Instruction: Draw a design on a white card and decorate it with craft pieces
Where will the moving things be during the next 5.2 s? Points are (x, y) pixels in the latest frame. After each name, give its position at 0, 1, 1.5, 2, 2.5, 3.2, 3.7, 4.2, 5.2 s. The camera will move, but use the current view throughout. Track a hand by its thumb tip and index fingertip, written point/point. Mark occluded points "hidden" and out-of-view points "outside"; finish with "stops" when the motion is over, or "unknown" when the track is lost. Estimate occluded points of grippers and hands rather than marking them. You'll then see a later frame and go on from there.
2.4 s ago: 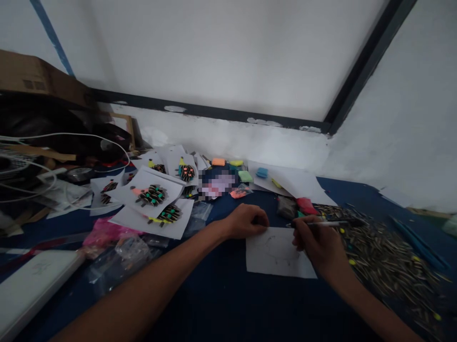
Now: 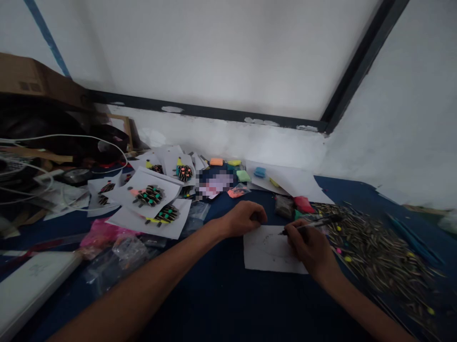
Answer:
left hand: (256, 224)/(265, 224) (271, 246)/(272, 232) stops
right hand: (286, 223)/(292, 247) (286, 220)/(288, 233) (285, 222)/(288, 240) (284, 225)/(286, 242) (282, 226)/(285, 246) (282, 227)/(282, 240) stops

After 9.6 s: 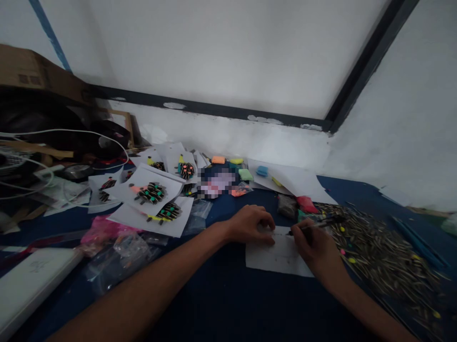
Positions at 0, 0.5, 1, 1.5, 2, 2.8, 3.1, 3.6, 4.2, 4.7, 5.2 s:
left hand: (274, 246)/(274, 231) (274, 246)/(274, 232) (274, 245)/(274, 232) (275, 245)/(274, 232) (275, 246)/(273, 231) (274, 246)/(274, 231) (274, 246)/(274, 231) (274, 246)/(274, 231) (274, 246)/(273, 231) (268, 230)/(274, 229) (262, 229)/(274, 229)

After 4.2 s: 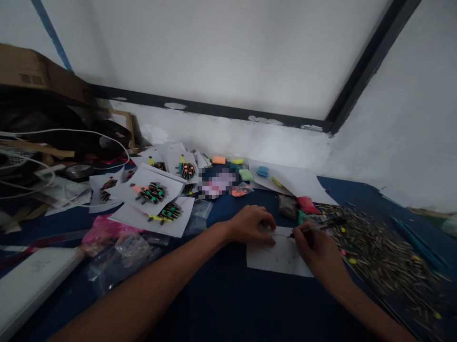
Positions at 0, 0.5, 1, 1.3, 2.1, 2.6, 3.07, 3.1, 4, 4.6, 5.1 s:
black and clear pen: (317, 228) (318, 228) (319, 232) (311, 235) (312, 236) (310, 234) (307, 234) (307, 234) (302, 233) (301, 233) (306, 232)
left hand: (275, 246)/(274, 232) (268, 230)/(275, 230) (263, 229)/(275, 230) (263, 228)/(270, 225) (263, 223)/(263, 224) (262, 223)/(264, 224) (268, 244)/(271, 231) stops
right hand: (292, 228)/(296, 241) (293, 228)/(296, 241) (291, 230)/(293, 244) (284, 233)/(287, 245) (285, 232)/(286, 245) (283, 232)/(288, 253) (283, 232)/(283, 246) (282, 232)/(284, 248) (279, 231)/(277, 239) (279, 232)/(277, 239) (281, 232)/(282, 247)

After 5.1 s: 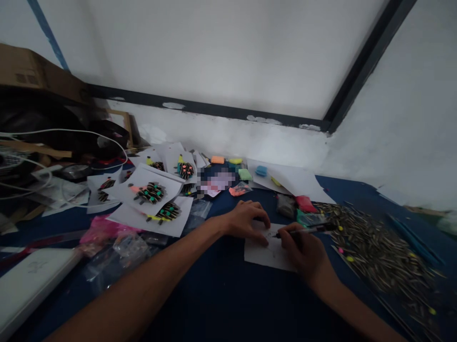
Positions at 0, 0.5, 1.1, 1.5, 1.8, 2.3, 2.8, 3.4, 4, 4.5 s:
right hand: (280, 230)/(280, 245) (280, 230)/(278, 238) (279, 231)/(278, 237) (280, 231)/(280, 239) (283, 228)/(284, 237) stops

